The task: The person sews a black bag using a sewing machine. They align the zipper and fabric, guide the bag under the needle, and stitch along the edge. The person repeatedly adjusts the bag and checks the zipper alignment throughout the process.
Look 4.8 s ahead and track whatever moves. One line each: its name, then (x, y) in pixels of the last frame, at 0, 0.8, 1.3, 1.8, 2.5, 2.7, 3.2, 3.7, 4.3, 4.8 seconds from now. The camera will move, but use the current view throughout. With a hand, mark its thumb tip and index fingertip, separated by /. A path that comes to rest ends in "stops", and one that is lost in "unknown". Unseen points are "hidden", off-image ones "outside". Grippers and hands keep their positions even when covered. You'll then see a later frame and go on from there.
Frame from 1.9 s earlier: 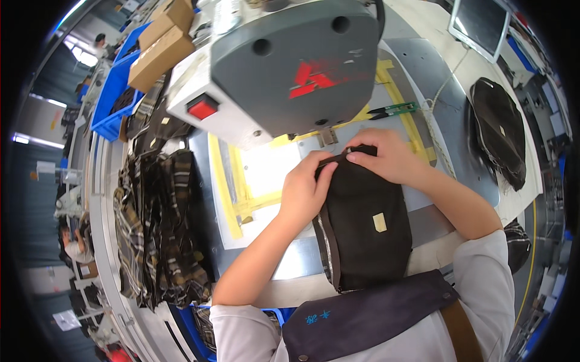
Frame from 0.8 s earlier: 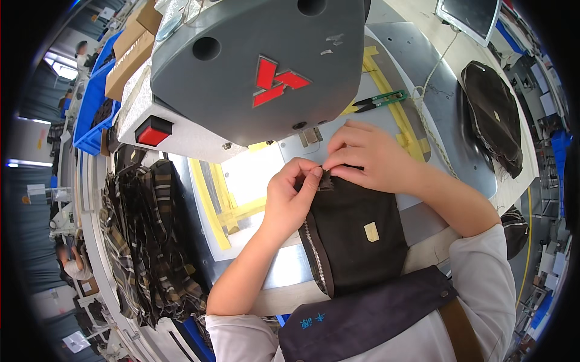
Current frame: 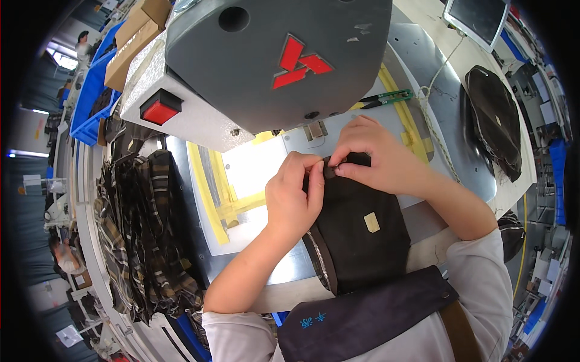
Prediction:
black zippered bag: (357, 224) (360, 222) (364, 227) (358, 230) (362, 229) (362, 232) (359, 233) (359, 232) (360, 231) (369, 235)
left hand: (317, 163)/(315, 163) (318, 168)/(311, 159) (327, 179)/(330, 175) (318, 177)/(319, 167) (324, 188)/(331, 177) (322, 186)/(323, 178) (320, 186)/(320, 184) (325, 186)/(322, 188) (324, 191)/(330, 184) (331, 205)/(340, 197)
right hand: (344, 175)/(340, 167) (342, 173)/(341, 175) (343, 155)/(344, 143) (340, 176)/(341, 172) (345, 177)/(348, 171) (344, 182)/(345, 176) (347, 183)/(350, 182) (351, 185)/(352, 188) (346, 176)/(350, 170) (350, 193)/(356, 188)

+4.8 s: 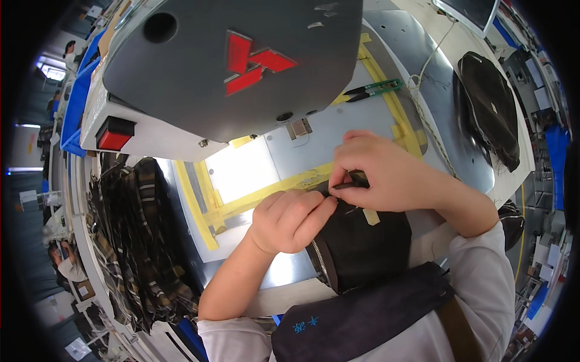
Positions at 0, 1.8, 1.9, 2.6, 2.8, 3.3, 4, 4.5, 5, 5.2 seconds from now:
black zippered bag: (361, 237) (353, 229) (353, 229) (353, 226) (351, 226) (351, 225) (351, 232) (351, 226) stops
left hand: (320, 206)/(328, 198) (315, 172)/(310, 169) (315, 173)/(311, 169) (320, 177)/(316, 169) (320, 177)/(314, 171) (321, 178)/(312, 177) (312, 190)/(311, 181) (321, 188)/(314, 180) (312, 172)/(309, 173) (317, 174)/(311, 171)
right hand: (338, 193)/(345, 188) (332, 169)/(327, 164) (334, 168)/(328, 163) (329, 161)/(331, 154) (329, 163)/(331, 154) (328, 167)/(332, 158) (339, 192)/(346, 195) (334, 177)/(335, 172) (334, 171)/(337, 164) (331, 170)/(334, 162)

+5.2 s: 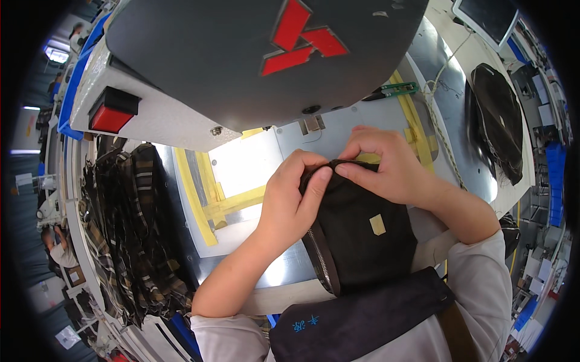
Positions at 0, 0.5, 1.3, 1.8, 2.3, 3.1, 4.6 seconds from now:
black zippered bag: (360, 229) (359, 230) (360, 228) (358, 229) (347, 210) (350, 203) (355, 205)
left hand: (327, 173)/(321, 169) (331, 182)/(321, 178) (325, 182)/(322, 173) (328, 177)/(321, 176) (295, 138)/(290, 136) (289, 129)/(292, 123) (291, 151)/(307, 134)
right hand: (342, 170)/(346, 162) (340, 173)/(342, 162) (339, 168)/(344, 161) (338, 164)/(342, 157) (324, 130)/(327, 127) (323, 116)/(328, 115) (323, 109)/(324, 105)

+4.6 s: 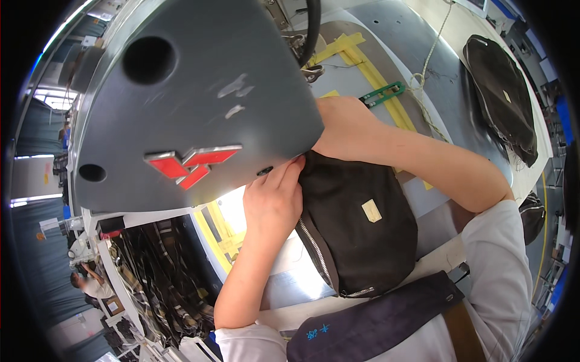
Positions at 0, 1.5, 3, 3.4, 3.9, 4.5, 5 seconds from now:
right hand: (311, 133)/(312, 128) (333, 160)/(326, 149) (333, 162)/(325, 149) (334, 160)/(324, 147) (337, 162)/(329, 151) stops

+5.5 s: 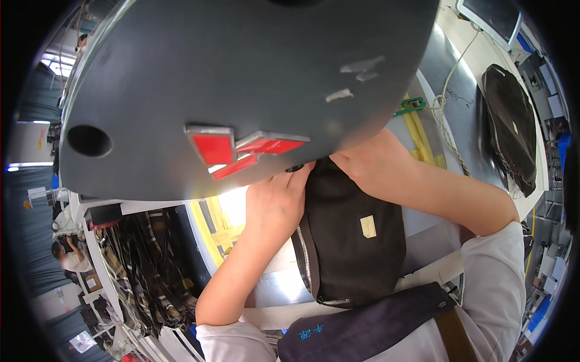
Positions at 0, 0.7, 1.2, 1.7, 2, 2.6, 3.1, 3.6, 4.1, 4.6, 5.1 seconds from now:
black zippered bag: (352, 233) (351, 227) (351, 226) (350, 232) (351, 232) (351, 231) (350, 225) (356, 226) (363, 275) stops
green thread snips: (408, 107) (408, 107) (408, 107) (408, 107) (408, 107) (408, 107) (408, 107) (408, 107) (408, 107) (413, 122) (346, 184)
left hand: (293, 179)/(310, 158) (289, 169)/(303, 151) (289, 167)/(303, 150) (292, 182)/(316, 162) (295, 182)/(316, 163) (294, 177)/(316, 160) (292, 168)/(311, 152) (300, 171)/(319, 153) (336, 231)/(330, 217) (344, 235)/(342, 226) (343, 238)/(344, 230)
right hand: (345, 163)/(340, 152) (342, 151)/(332, 137) (343, 150)/(330, 132) (345, 165)/(334, 146) (345, 165)/(333, 146) (345, 160)/(336, 144) (342, 150)/(334, 137) (348, 152)/(337, 137) (367, 237)/(356, 240) (420, 127)/(409, 112) (353, 183)/(360, 169)

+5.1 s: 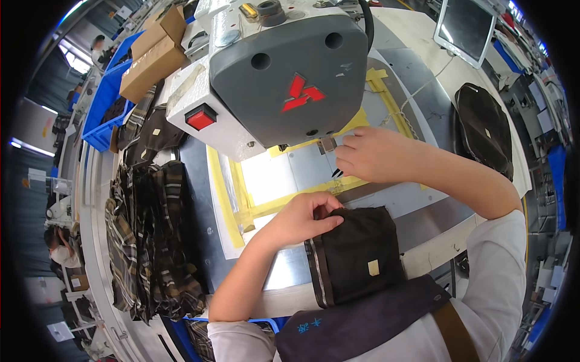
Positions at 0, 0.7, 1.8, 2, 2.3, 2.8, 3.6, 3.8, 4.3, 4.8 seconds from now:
black zippered bag: (355, 255) (363, 240) (347, 236) (333, 241) stops
green thread snips: (343, 169) (366, 140) stops
left hand: (341, 221)/(341, 216) (334, 199)/(330, 183) (327, 197)/(322, 189) (319, 195)/(316, 187) (318, 200)/(318, 185) (317, 202)/(315, 193) (318, 203)/(320, 183) (314, 208)/(317, 182) (319, 211)/(321, 184) (321, 203)/(316, 199)
right hand: (348, 175)/(353, 163) (345, 195)/(345, 187) (333, 186)/(339, 186) (333, 189)/(335, 189) (334, 198)/(337, 192) (332, 189)/(336, 193) (334, 184)/(339, 198) (329, 196)/(333, 196) (333, 190)/(338, 201) (333, 196)/(336, 199)

